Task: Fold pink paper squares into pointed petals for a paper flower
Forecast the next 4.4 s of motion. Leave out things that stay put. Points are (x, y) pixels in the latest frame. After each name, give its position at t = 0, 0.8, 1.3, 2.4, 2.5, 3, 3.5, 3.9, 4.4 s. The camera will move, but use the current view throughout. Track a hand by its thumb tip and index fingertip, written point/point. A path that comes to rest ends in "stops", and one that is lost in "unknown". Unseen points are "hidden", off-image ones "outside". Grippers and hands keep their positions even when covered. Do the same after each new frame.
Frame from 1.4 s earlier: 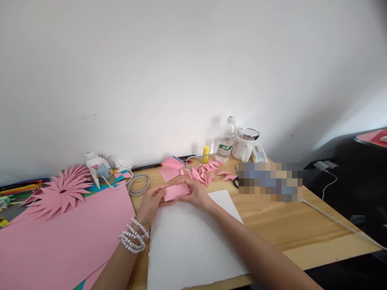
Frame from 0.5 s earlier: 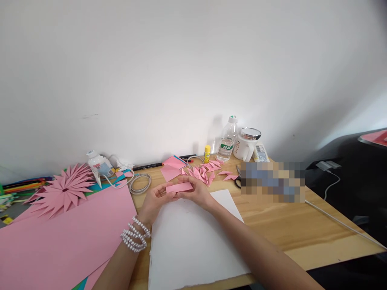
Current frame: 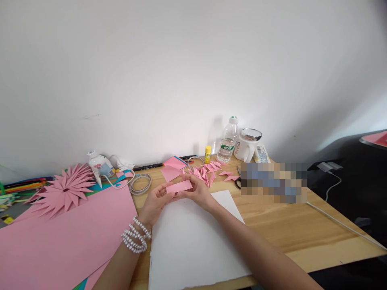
left hand: (175, 192)/(174, 183) (171, 187)/(175, 187) (174, 189)/(177, 195) (177, 195)/(178, 182) (175, 192)/(178, 183) (174, 193)/(175, 184) (174, 192)/(176, 189) stops
right hand: (179, 195)/(180, 178) (182, 192)/(180, 173) (180, 192)/(182, 173) (178, 191)/(180, 191) (177, 193)/(180, 190) (177, 196)/(175, 187) (179, 195)/(176, 183) stops

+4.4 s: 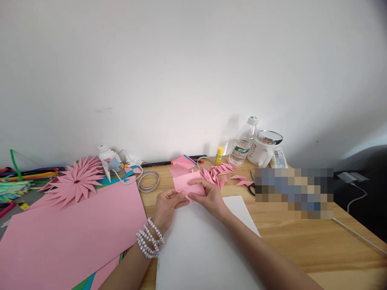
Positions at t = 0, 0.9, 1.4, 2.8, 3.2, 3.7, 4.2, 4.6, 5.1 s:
small pink paper square: (188, 184) (188, 185) (188, 186) (189, 188) (187, 188) (181, 188) (184, 184) (186, 183) (187, 182)
right hand: (190, 194)/(189, 184) (191, 194)/(190, 191) (191, 193)/(194, 189) (190, 198)/(194, 179) (192, 198)/(194, 182) (197, 193)/(198, 186) (188, 199)/(186, 192) (189, 196)/(193, 194) (190, 193)/(195, 189)

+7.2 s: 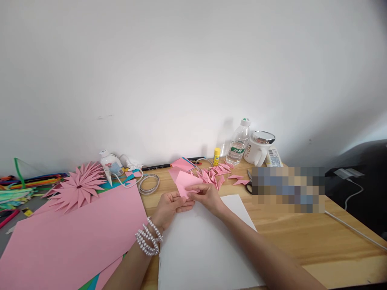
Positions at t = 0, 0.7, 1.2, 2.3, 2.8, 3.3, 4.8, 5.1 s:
small pink paper square: (186, 184) (186, 184) (185, 184) (190, 194) (184, 191) (181, 191) (190, 191) (190, 190)
left hand: (188, 198)/(190, 197) (189, 196)/(192, 196) (188, 195)/(189, 196) (189, 202)/(187, 203) (180, 189)/(183, 190) (179, 188)/(183, 189) (186, 194)/(189, 196) (186, 196)/(188, 192)
right hand: (188, 195)/(186, 189) (188, 196)/(185, 190) (190, 197)/(186, 185) (193, 187)/(198, 183) (191, 192)/(187, 191) (187, 209)/(183, 201) (187, 200)/(192, 193) (187, 199)/(190, 191)

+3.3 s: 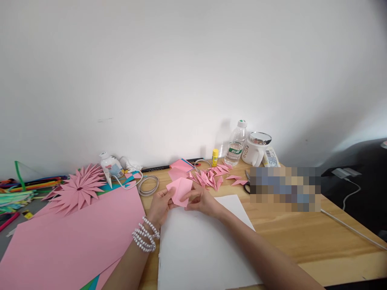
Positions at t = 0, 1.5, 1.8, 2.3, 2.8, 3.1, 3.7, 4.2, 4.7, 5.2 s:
small pink paper square: (180, 192) (189, 191) (189, 191) (190, 190) (189, 190) (189, 190) (189, 190) (189, 190) (190, 190) (189, 197)
left hand: (178, 188)/(182, 189) (185, 195)/(188, 196) (184, 196)/(187, 193) (185, 197)/(187, 194) (185, 195)/(186, 193) (186, 195)/(185, 192) (186, 196)/(185, 193) (186, 197)/(185, 195) (183, 195)/(185, 193) (187, 203)/(185, 201)
right hand: (185, 209)/(182, 202) (186, 200)/(190, 193) (186, 200)/(188, 191) (186, 198)/(186, 190) (187, 196)/(187, 189) (187, 195)/(186, 189) (187, 194)/(186, 189) (187, 194)/(187, 189) (188, 195)/(186, 189) (185, 202)/(185, 197)

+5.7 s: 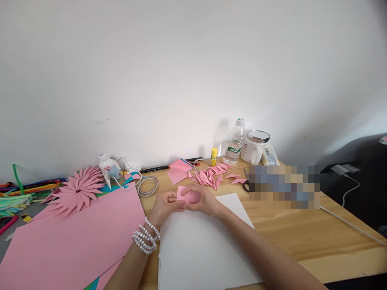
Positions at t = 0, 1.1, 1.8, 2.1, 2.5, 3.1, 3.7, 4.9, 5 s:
small pink paper square: (187, 197) (182, 193) (175, 195) (176, 195) (180, 195) (183, 195) (184, 191) stops
left hand: (187, 202)/(185, 200) (180, 196)/(180, 195) (178, 191)/(178, 187) (179, 191)/(180, 188) (183, 193)/(187, 187) (185, 197)/(187, 190) (185, 197)/(187, 191) (188, 201)/(187, 195) (188, 201)/(187, 194)
right hand: (185, 206)/(184, 196) (194, 192)/(189, 186) (184, 209)/(180, 197) (183, 210)/(181, 203) (184, 198)/(187, 200) (185, 197)/(184, 196) (187, 194)/(184, 189) stops

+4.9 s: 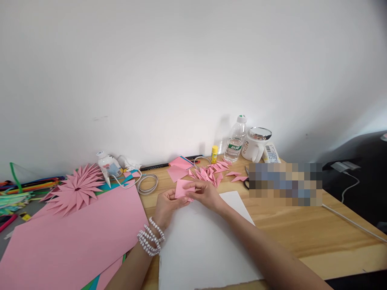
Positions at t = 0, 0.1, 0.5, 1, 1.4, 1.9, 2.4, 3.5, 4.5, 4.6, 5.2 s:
left hand: (189, 200)/(188, 193) (189, 199)/(188, 192) (185, 195)/(187, 191) (185, 196)/(186, 189) (184, 196)/(187, 189) (186, 198)/(189, 190) (188, 198)/(189, 193) (183, 192)/(183, 189) (180, 188)/(182, 190) (182, 191)/(183, 193) (182, 190)/(184, 192)

